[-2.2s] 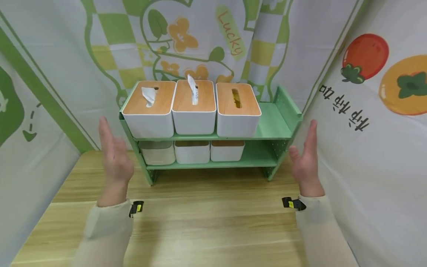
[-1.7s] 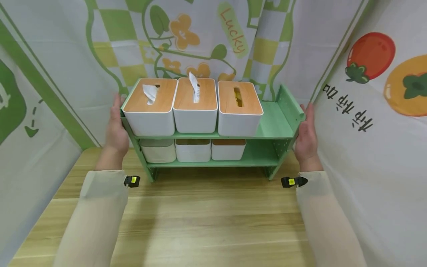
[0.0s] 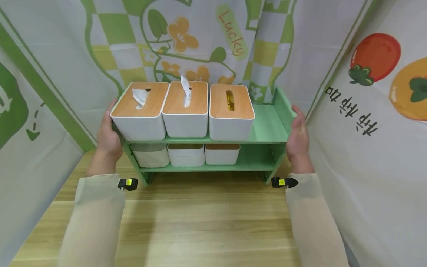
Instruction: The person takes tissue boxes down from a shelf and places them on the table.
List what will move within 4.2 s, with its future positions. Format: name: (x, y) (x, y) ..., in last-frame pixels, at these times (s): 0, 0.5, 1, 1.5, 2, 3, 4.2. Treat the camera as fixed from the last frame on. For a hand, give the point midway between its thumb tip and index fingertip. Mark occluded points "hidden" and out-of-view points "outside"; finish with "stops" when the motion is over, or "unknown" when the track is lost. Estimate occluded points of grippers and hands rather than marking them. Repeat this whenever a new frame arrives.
green two-tier shelf: (207, 140) (206, 141) (203, 141) (201, 140) stops

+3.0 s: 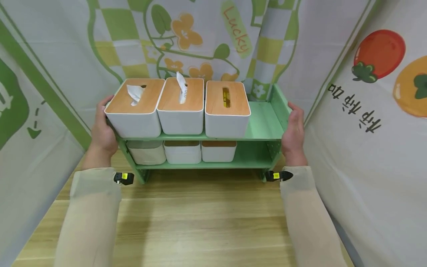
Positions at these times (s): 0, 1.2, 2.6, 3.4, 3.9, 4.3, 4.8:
white tissue box with wooden lid and yellow pack inside: (227, 108) (227, 108) (224, 109) (223, 110) (228, 111) (233, 112) (236, 113)
right hand: (285, 107) (287, 112) (232, 116) (224, 120) (229, 122) (233, 123) (237, 124)

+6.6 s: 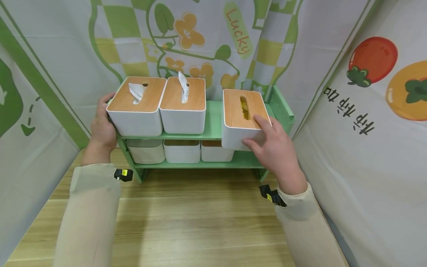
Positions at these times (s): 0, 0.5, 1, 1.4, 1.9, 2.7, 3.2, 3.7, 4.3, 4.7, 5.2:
white tissue box with wooden lid and yellow pack inside: (246, 118) (246, 119) (246, 119) (246, 120) (246, 121) (248, 123) (249, 124) (249, 124) (251, 126) (253, 132) (248, 144)
right hand: (243, 130) (263, 124) (260, 126) (258, 125) (259, 132) (259, 132) (258, 129) (258, 126) (261, 128) (264, 133) (259, 146)

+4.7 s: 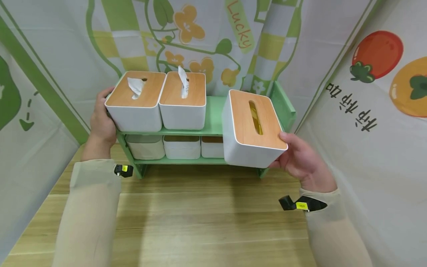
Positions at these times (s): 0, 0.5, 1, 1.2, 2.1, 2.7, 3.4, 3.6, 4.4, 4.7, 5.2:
white tissue box with wooden lid and yellow pack inside: (254, 128) (249, 141) (244, 151) (242, 155) (233, 171) (230, 180) (225, 189) (223, 191) (224, 195) (225, 197) (227, 197)
right hand: (265, 130) (260, 143) (256, 155) (253, 157) (243, 171) (239, 179) (233, 188) (232, 189) (231, 194) (232, 194) (234, 197)

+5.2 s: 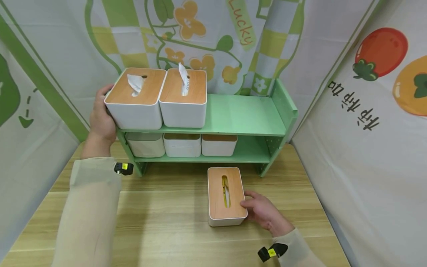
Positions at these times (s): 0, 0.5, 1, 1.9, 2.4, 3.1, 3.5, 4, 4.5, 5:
white tissue box with wooden lid and yellow pack inside: (227, 196) (226, 196) (231, 195) (245, 195) (256, 194) (269, 193) (277, 194) (286, 193) (294, 192) (299, 190)
right hand: (234, 196) (218, 197) (218, 204) (228, 205) (237, 202) (252, 205) (260, 203) (269, 206) (276, 202) (282, 197)

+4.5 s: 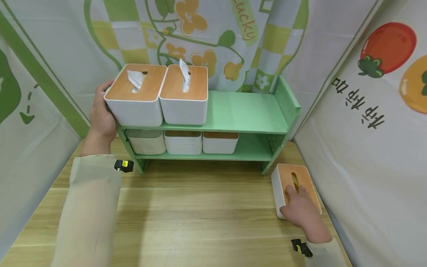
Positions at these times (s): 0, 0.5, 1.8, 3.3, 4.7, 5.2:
white tissue box with wooden lid and yellow pack inside: (296, 191) (301, 189) (307, 185) stops
right hand: (278, 201) (283, 196) (291, 191) (293, 191) (252, 161) (224, 142)

